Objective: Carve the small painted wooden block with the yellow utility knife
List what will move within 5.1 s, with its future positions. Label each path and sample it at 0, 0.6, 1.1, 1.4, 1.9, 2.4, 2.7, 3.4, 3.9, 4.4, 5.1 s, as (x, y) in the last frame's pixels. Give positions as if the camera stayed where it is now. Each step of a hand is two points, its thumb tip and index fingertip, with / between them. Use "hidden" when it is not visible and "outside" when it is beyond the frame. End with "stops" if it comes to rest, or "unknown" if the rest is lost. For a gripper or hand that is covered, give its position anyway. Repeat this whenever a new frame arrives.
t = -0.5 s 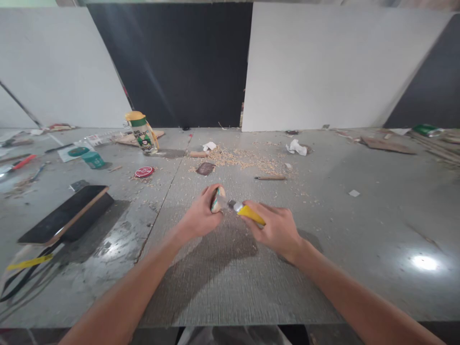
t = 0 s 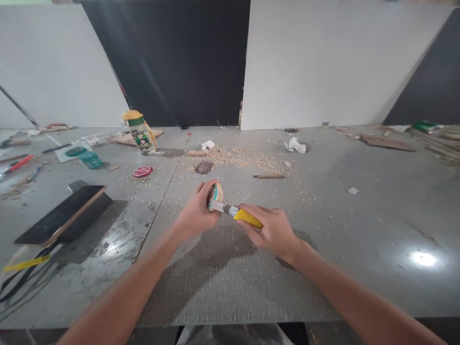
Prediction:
small painted wooden block: (216, 196) (218, 197) (218, 197) (204, 189) (221, 198) (216, 198) (222, 201) (227, 209) (221, 214) (227, 207) (226, 210)
yellow utility knife: (241, 215) (242, 214) (244, 213) (262, 192) (238, 218) (260, 195) (241, 216) (240, 218) (277, 183) (242, 217) (268, 192)
left hand: (216, 210)/(222, 187) (216, 211)/(223, 187) (213, 211)/(222, 187) (206, 203)/(211, 182) (224, 214)/(228, 189) (223, 214)/(226, 190) (230, 221)/(234, 194) (228, 231)/(245, 212) (221, 231)/(241, 205) (227, 231)/(243, 205) (232, 224)/(238, 202)
right hand: (240, 221)/(238, 210) (240, 221)/(238, 210) (247, 215)/(246, 207) (261, 200)/(260, 193) (239, 225)/(235, 214) (258, 203)/(257, 194) (241, 222)/(237, 211) (241, 225)/(239, 212) (274, 191)/(274, 184) (241, 225)/(238, 213) (262, 195)/(262, 193)

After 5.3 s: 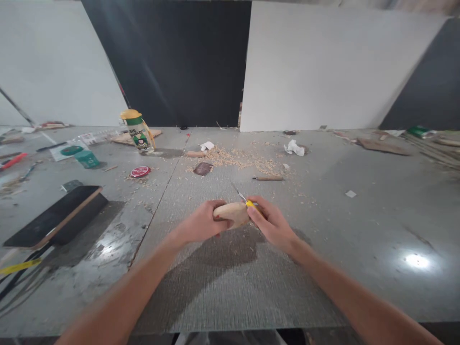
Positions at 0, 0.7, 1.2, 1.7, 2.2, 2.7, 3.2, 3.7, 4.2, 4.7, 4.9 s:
small painted wooden block: (231, 215) (229, 204) (231, 205) (230, 204) (230, 206) (231, 214) (221, 202) (221, 202) (212, 196) (221, 205) (221, 207)
yellow utility knife: (249, 204) (250, 211) (253, 210) (254, 210) (252, 212) (250, 215) (248, 218) (249, 218) (271, 193) (250, 215) (251, 213)
left hand: (232, 223)/(233, 217) (245, 220)/(231, 202) (242, 225)/(226, 184) (242, 220)/(226, 184) (242, 224)/(234, 196) (244, 227)/(242, 199) (234, 221)/(227, 186) (224, 219)/(226, 188) (224, 212)/(217, 181) (223, 221)/(226, 188) (223, 223)/(227, 189)
right hand: (247, 208)/(245, 209) (241, 215)/(241, 222) (243, 209)/(243, 219) (242, 213)/(242, 217) (240, 220)/(238, 221) (239, 219)/(239, 224) (243, 222)/(243, 226) (245, 224)/(246, 218) (269, 196)/(268, 197) (247, 220)/(247, 216) (249, 218)/(249, 214)

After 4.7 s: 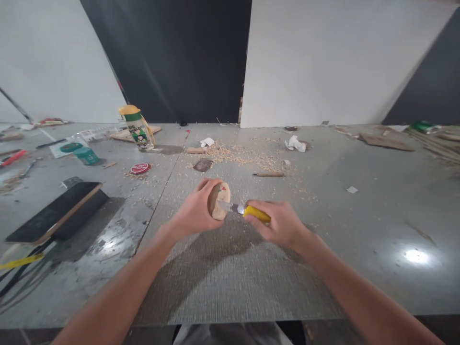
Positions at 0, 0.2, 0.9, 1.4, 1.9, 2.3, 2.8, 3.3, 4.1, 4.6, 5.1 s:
yellow utility knife: (249, 211) (250, 209) (251, 212) (271, 190) (251, 212) (278, 187) (250, 213) (253, 211) (251, 212) (277, 188) (250, 211)
left hand: (222, 217)/(225, 184) (222, 219)/(226, 185) (222, 223)/(230, 188) (226, 223)/(229, 186) (222, 222)/(231, 189) (226, 222)/(228, 185) (220, 220)/(232, 190) (220, 225)/(231, 192) (218, 223)/(232, 196) (216, 224)/(227, 190) (218, 224)/(231, 194)
right hand: (246, 216)/(246, 212) (249, 214)/(249, 210) (247, 219)/(249, 220) (268, 193)/(269, 197) (247, 218)/(252, 222) (272, 193)/(271, 194) (247, 219)/(251, 221) (253, 214)/(254, 212) (249, 218)/(253, 217) (272, 192)/(273, 196) (248, 217)/(250, 216)

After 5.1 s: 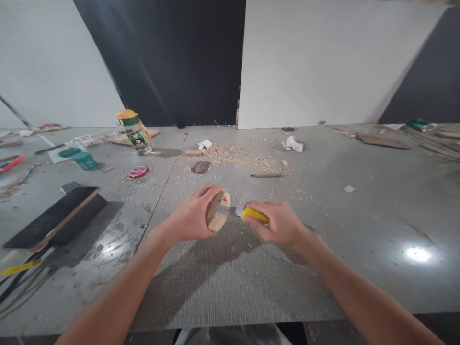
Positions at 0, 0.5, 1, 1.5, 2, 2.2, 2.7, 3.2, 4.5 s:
yellow utility knife: (247, 213) (249, 214) (270, 189) (246, 219) (248, 216) (261, 198) (244, 219) (247, 214) (244, 219)
left hand: (215, 227)/(227, 196) (217, 226)/(227, 193) (221, 227)/(223, 188) (220, 226)/(225, 194) (219, 226)/(225, 195) (219, 226)/(220, 190) (218, 224)/(224, 193) (217, 226)/(223, 192) (224, 230)/(226, 194)
right hand: (245, 219)/(248, 218) (246, 220)/(249, 220) (268, 193)/(268, 197) (241, 226)/(245, 224) (246, 223)/(248, 221) (258, 203)/(258, 204) (242, 226)/(244, 225) (246, 220)/(249, 216) (241, 226)/(245, 223)

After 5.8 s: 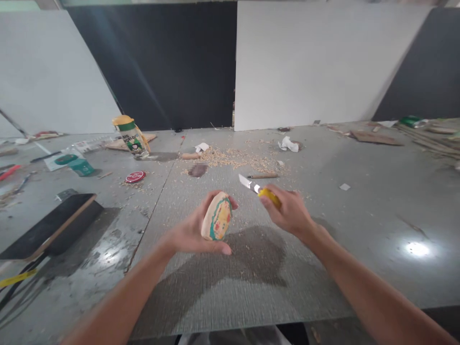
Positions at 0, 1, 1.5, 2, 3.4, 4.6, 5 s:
small painted wooden block: (217, 217) (216, 213) (218, 214) (217, 215) (222, 217) (222, 207) (223, 204)
yellow utility knife: (262, 193) (262, 192) (241, 220) (252, 206) (252, 201) (248, 205) (244, 209)
left hand: (231, 255)/(231, 201) (232, 247)/(230, 198) (229, 241)/(231, 198) (232, 242)/(229, 195) (228, 225)/(228, 216) (234, 214)/(221, 189) (239, 226)/(225, 191)
right hand: (258, 199)/(261, 202) (259, 198)/(265, 204) (238, 229)/(244, 226) (250, 212)/(253, 213) (243, 210)/(240, 209) (236, 214)/(238, 214) (236, 216)/(237, 222)

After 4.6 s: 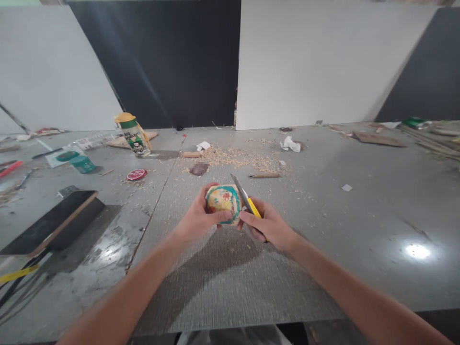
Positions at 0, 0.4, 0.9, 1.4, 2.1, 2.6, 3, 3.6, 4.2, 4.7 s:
small painted wooden block: (224, 205) (224, 203) (216, 199) (214, 197) (215, 197) (216, 199) (218, 198) (217, 200) (218, 203) (218, 205)
yellow utility knife: (249, 204) (245, 208) (246, 209) (244, 214) (246, 214) (262, 197) (245, 215) (258, 199) (248, 213) (264, 193)
left hand: (235, 212)/(222, 187) (240, 225)/(226, 189) (231, 219)/(217, 185) (228, 218)/(218, 184) (227, 219)/(218, 184) (224, 221)/(220, 185) (230, 222)/(219, 185) (229, 222)/(222, 187) (230, 227)/(222, 187) (227, 232)/(224, 189)
right hand: (237, 213)/(239, 213) (237, 214)/(237, 220) (241, 214)/(241, 215) (241, 222)/(241, 215) (244, 221)/(243, 213) (261, 202)/(259, 196) (244, 222)/(243, 215) (255, 206)/(254, 200) (246, 220)/(245, 212) (260, 200)/(260, 194)

